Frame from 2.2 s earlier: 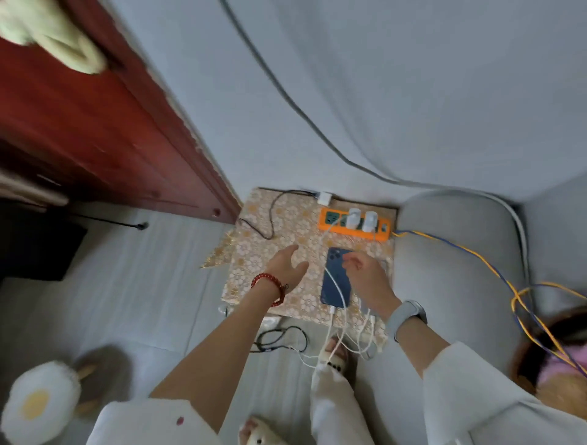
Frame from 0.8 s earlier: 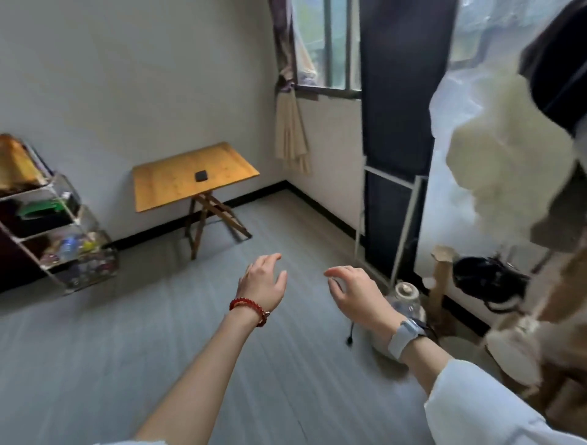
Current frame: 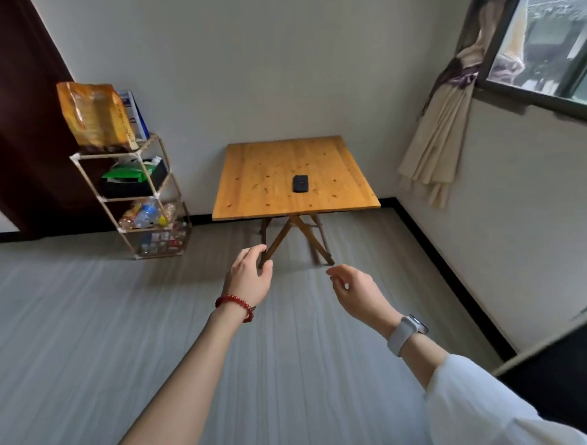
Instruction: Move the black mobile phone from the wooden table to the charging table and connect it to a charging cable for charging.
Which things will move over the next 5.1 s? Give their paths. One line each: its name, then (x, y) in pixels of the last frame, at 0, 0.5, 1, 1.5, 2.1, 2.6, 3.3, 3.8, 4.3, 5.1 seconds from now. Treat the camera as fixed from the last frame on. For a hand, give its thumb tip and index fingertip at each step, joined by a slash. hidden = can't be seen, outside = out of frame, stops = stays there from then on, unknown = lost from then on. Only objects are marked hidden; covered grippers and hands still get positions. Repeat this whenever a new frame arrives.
black phone with red spider emblem: (300, 184) (300, 184) (300, 184) (300, 182) (308, 184) (398, 251) outside hidden hidden hidden
left hand: (268, 259)/(265, 245) (278, 188)/(275, 183) (273, 181)/(271, 179) (279, 193)/(277, 182) (294, 184)/(294, 180) (395, 225)/(403, 222) outside unknown
right hand: (336, 274)/(327, 273) (316, 192)/(313, 193) (303, 182)/(305, 184) (294, 188)/(308, 187) (312, 184)/(315, 187) (401, 256)/(405, 258) outside unknown

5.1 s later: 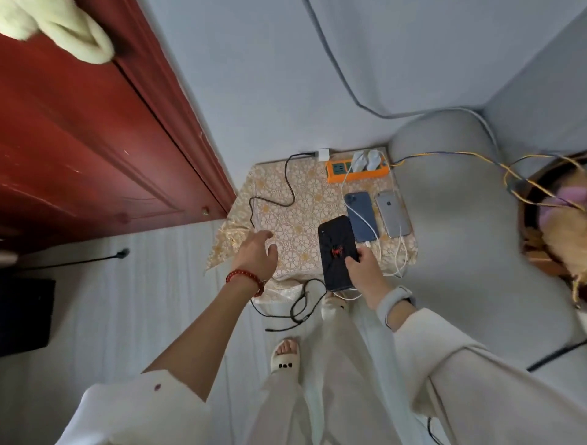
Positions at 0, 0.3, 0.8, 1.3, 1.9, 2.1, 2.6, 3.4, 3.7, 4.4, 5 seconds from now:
black phone with red spider emblem: (338, 252) (330, 233) stops
white charger plug: (323, 155) (323, 155) (323, 155) (327, 157) (338, 166) (341, 168) (349, 174) (344, 163) stops
black charging cable: (253, 204) (253, 204) (289, 185) (312, 178) (283, 182) (288, 185) (294, 169) (290, 153) (294, 151) (293, 152) (292, 178)
left hand: (272, 244)/(270, 233) (287, 217)/(278, 209) (303, 193)/(284, 184) (305, 181)/(312, 183) (281, 182)/(286, 179) (285, 184)/(289, 184) (291, 170)/(292, 175) (285, 158)/(287, 161) (291, 151)/(292, 155) (290, 152)/(291, 156) (291, 186)/(289, 189)
right hand: (348, 256)/(347, 255) (339, 239)/(335, 237) (348, 231)/(344, 223) (333, 177)/(331, 147) (313, 166)/(312, 172) (327, 154)/(327, 159) (346, 154)/(348, 154) (346, 154)/(349, 156) (348, 155)/(351, 157) (348, 160)/(348, 158) (347, 159)/(347, 154)

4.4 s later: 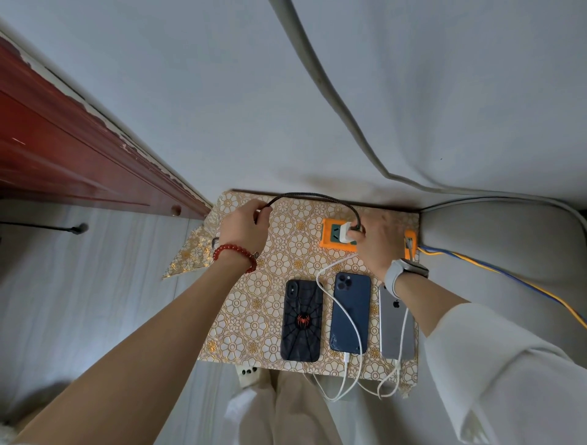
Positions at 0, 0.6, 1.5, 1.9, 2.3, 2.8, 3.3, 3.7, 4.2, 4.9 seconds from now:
black charging cable: (275, 199) (263, 237) (219, 310) (210, 368) (111, 398) (126, 403) (100, 395) (69, 429) (71, 428) (112, 421)
left hand: (266, 204)/(269, 206) (256, 250)/(256, 251) (211, 263)/(219, 264) (192, 402)/(212, 398) (92, 380)/(93, 402) (172, 417)/(181, 418) (121, 389)/(150, 391) (16, 398)/(19, 406) (27, 396)/(27, 405) (94, 393)/(100, 400)
right hand: (356, 230)/(357, 225) (352, 232)/(356, 222) (195, 362)/(181, 358) (238, 342)/(221, 349) outside outside outside outside outside outside

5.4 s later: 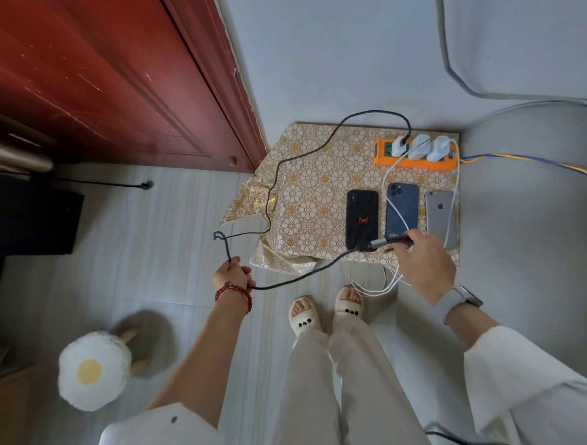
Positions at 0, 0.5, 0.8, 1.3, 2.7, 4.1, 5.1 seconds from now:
black charging cable: (234, 266) (260, 264) (238, 256) (275, 222) (316, 154) (328, 148) (323, 149)
left hand: (235, 265)/(242, 259) (255, 276)/(266, 275) (293, 248)/(296, 248) (319, 245)/(323, 241) (348, 237)/(351, 228) (361, 227)/(363, 226) (354, 230)/(353, 229)
right hand: (397, 241)/(404, 240) (394, 223)/(383, 227) (353, 249)/(341, 252) (339, 263)/(330, 266) (373, 239)/(373, 250) (377, 248)/(367, 256) (367, 251)/(358, 263)

